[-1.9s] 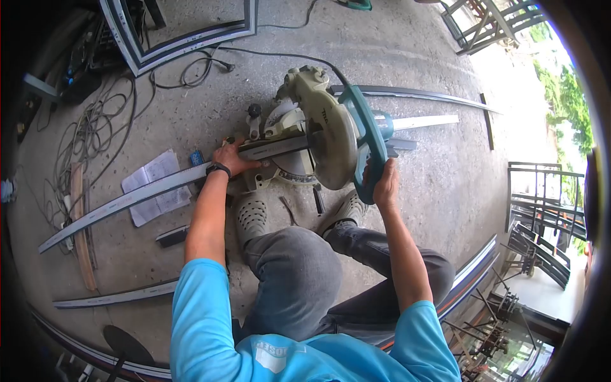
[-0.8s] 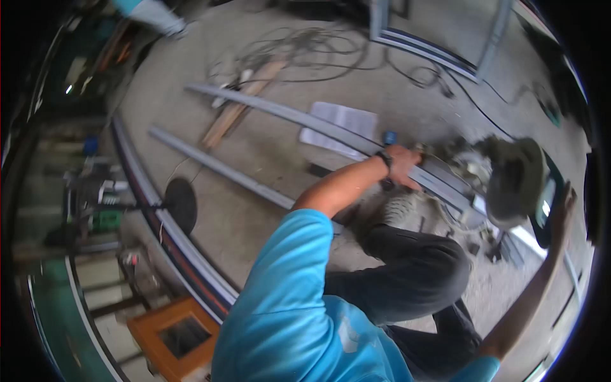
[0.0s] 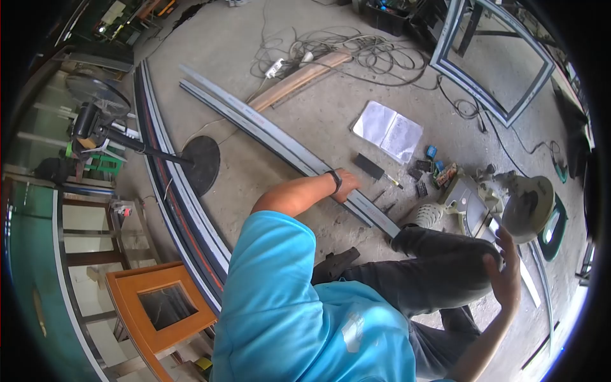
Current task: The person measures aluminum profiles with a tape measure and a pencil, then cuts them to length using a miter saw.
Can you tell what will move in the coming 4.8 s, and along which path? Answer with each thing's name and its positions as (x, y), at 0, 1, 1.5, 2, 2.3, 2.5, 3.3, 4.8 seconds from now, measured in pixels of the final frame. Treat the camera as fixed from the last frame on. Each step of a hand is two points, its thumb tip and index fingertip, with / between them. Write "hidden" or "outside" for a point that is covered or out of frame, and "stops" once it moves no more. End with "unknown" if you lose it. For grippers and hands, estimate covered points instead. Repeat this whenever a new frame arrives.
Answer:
miter saw with teal handle: (520, 210) (520, 210) (520, 210) (520, 210) (520, 210) (520, 210) (520, 210) (515, 222)
aluminum profile: (291, 149) (424, 161) stops
aluminum profile: (523, 272) (523, 272) (519, 267) (509, 280) (569, 266) (586, 179) (451, 160) (444, 157)
left hand: (344, 197)/(354, 190) (344, 196)/(356, 179) (408, 197)/(419, 179) (443, 206)/(455, 201) (488, 204)/(493, 198) (512, 206)/(530, 207) (388, 127)/(400, 121) (465, 198)/(465, 174)
right hand: (490, 259)/(502, 228) (505, 261)/(499, 266) (512, 260)/(508, 260) (505, 284)/(506, 278) (573, 257)/(582, 250) (543, 189)/(566, 171) (471, 212)/(479, 204) (549, 251)/(533, 246)

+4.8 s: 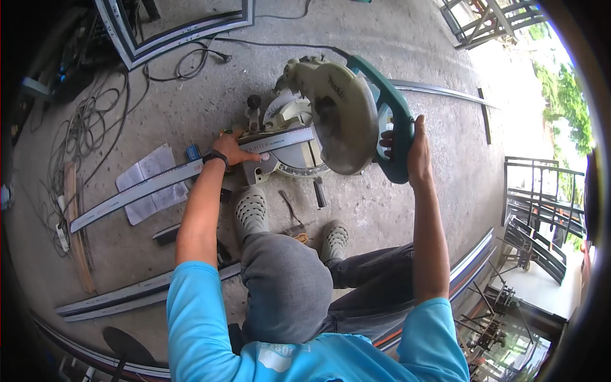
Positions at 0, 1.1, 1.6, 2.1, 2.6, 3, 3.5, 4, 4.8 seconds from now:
miter saw with teal handle: (339, 119) (333, 124) (337, 126) (336, 130) (334, 133) (335, 129) (339, 101) stops
aluminum profile: (191, 170) (190, 170) (190, 171) (191, 170) (190, 171) (188, 172) (171, 180) (126, 135) (135, 130)
small aluminum offcut: hidden hidden hidden hidden hidden hidden (316, 135) (313, 135) (304, 188)
left hand: (259, 161)/(239, 132) (261, 160)/(241, 136) (262, 160)/(244, 133) (264, 160)/(245, 134) (260, 159)/(239, 131) (261, 159)/(241, 131) (227, 176)/(218, 146) (155, 120)/(156, 101) (182, 273)/(168, 277)
right hand: (423, 118)/(391, 125) (403, 150)/(376, 154) (401, 152)/(374, 156) (397, 158)/(371, 160) (391, 163)/(367, 165) (386, 167)/(364, 167) (458, 82)/(435, 76) (308, 140)/(321, 141) (316, 204)/(316, 202)

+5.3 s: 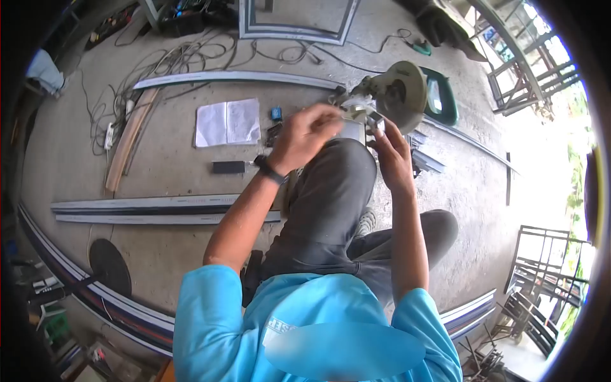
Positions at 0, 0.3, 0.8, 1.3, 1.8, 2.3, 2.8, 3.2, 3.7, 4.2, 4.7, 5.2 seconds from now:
aluminum profile: (162, 202) (162, 202) (162, 202) (162, 202) (162, 202) (162, 202) (159, 209) (160, 213) (161, 215) (153, 221) stops
small aluminum offcut: (376, 121) (381, 137) (417, 159) (454, 157) (433, 164) hidden hidden hidden hidden hidden hidden hidden
left hand: (334, 125)/(333, 118) (380, 124)/(371, 116) (393, 146)/(385, 142) (371, 150)/(372, 143) (414, 156)/(406, 147) (269, 161)/(258, 154) (237, 215)/(237, 200) (247, 221)/(246, 204) (239, 226)/(242, 206) (233, 242)/(237, 224) (235, 245)/(235, 222) (220, 253)/(206, 248)
right hand: (380, 130)/(375, 120) (373, 143)/(380, 117) (397, 169)/(394, 141) (445, 155)/(435, 133) (422, 161)/(418, 143) (367, 149)/(361, 151) (340, 186)/(341, 185) (344, 185)/(346, 182) (349, 181)/(351, 175) (353, 179)/(355, 171) (353, 179)/(354, 170) (363, 179)/(361, 170)

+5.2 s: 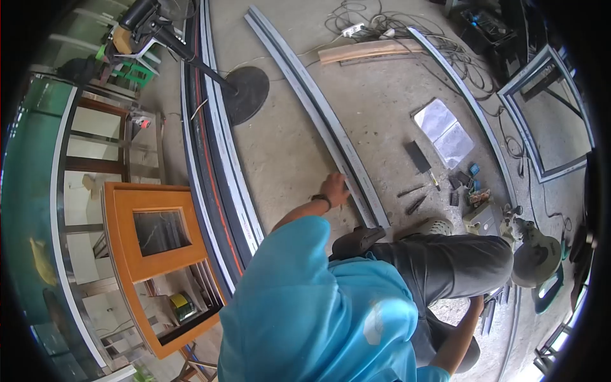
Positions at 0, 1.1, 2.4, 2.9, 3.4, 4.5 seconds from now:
long aluminum profile: hidden hidden (252, 363) (271, 367) outside hidden
left hand: (348, 193)/(344, 179) (451, 197)/(446, 189) outside/(307, 381) (282, 368)/(268, 367) (270, 381)/(259, 377) unknown
right hand: (472, 276)/(476, 271) (478, 379)/(479, 379) outside outside outside/(420, 379) unknown

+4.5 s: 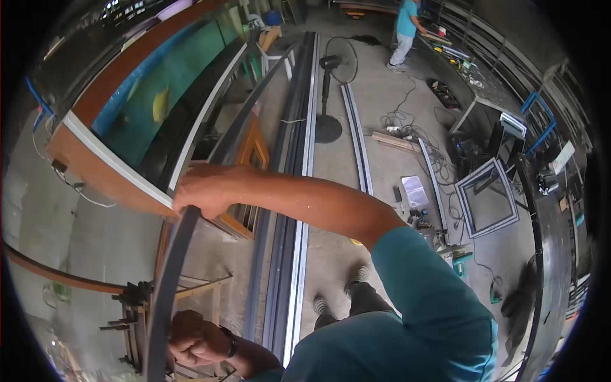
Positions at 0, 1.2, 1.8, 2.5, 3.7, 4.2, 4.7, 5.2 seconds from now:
long aluminum profile: (196, 205) (440, 17) (500, 163) (483, 225) (491, 292) (479, 321) (471, 325) (479, 315)

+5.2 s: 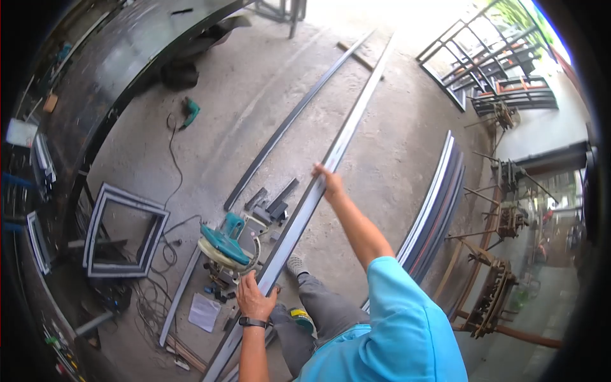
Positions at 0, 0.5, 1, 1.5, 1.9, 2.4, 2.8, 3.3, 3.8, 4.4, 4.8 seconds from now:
long aluminum profile: (310, 201) (282, 266) (246, 258) (244, 237) (248, 234) (245, 239) (244, 236) (239, 244) (244, 236) (226, 270) (219, 284)
left hand: (270, 296)/(251, 281) (250, 331)/(240, 324) (228, 294)/(220, 289) (215, 299)/(206, 296) (224, 293)/(211, 289) (221, 297)/(209, 294) (220, 300)/(208, 296) (215, 301)/(206, 296) (216, 301)/(206, 296) (217, 309)/(210, 307) (248, 311)/(244, 314)
right hand: (318, 163)/(319, 165) (304, 205)/(307, 205) (262, 220)/(263, 216) (261, 231)/(262, 225) (259, 238)/(261, 233) (250, 236)/(252, 229) (249, 242)/(247, 235) (249, 245)/(250, 232) (251, 244)/(249, 231) (264, 283)/(266, 281) (264, 294)/(263, 291)

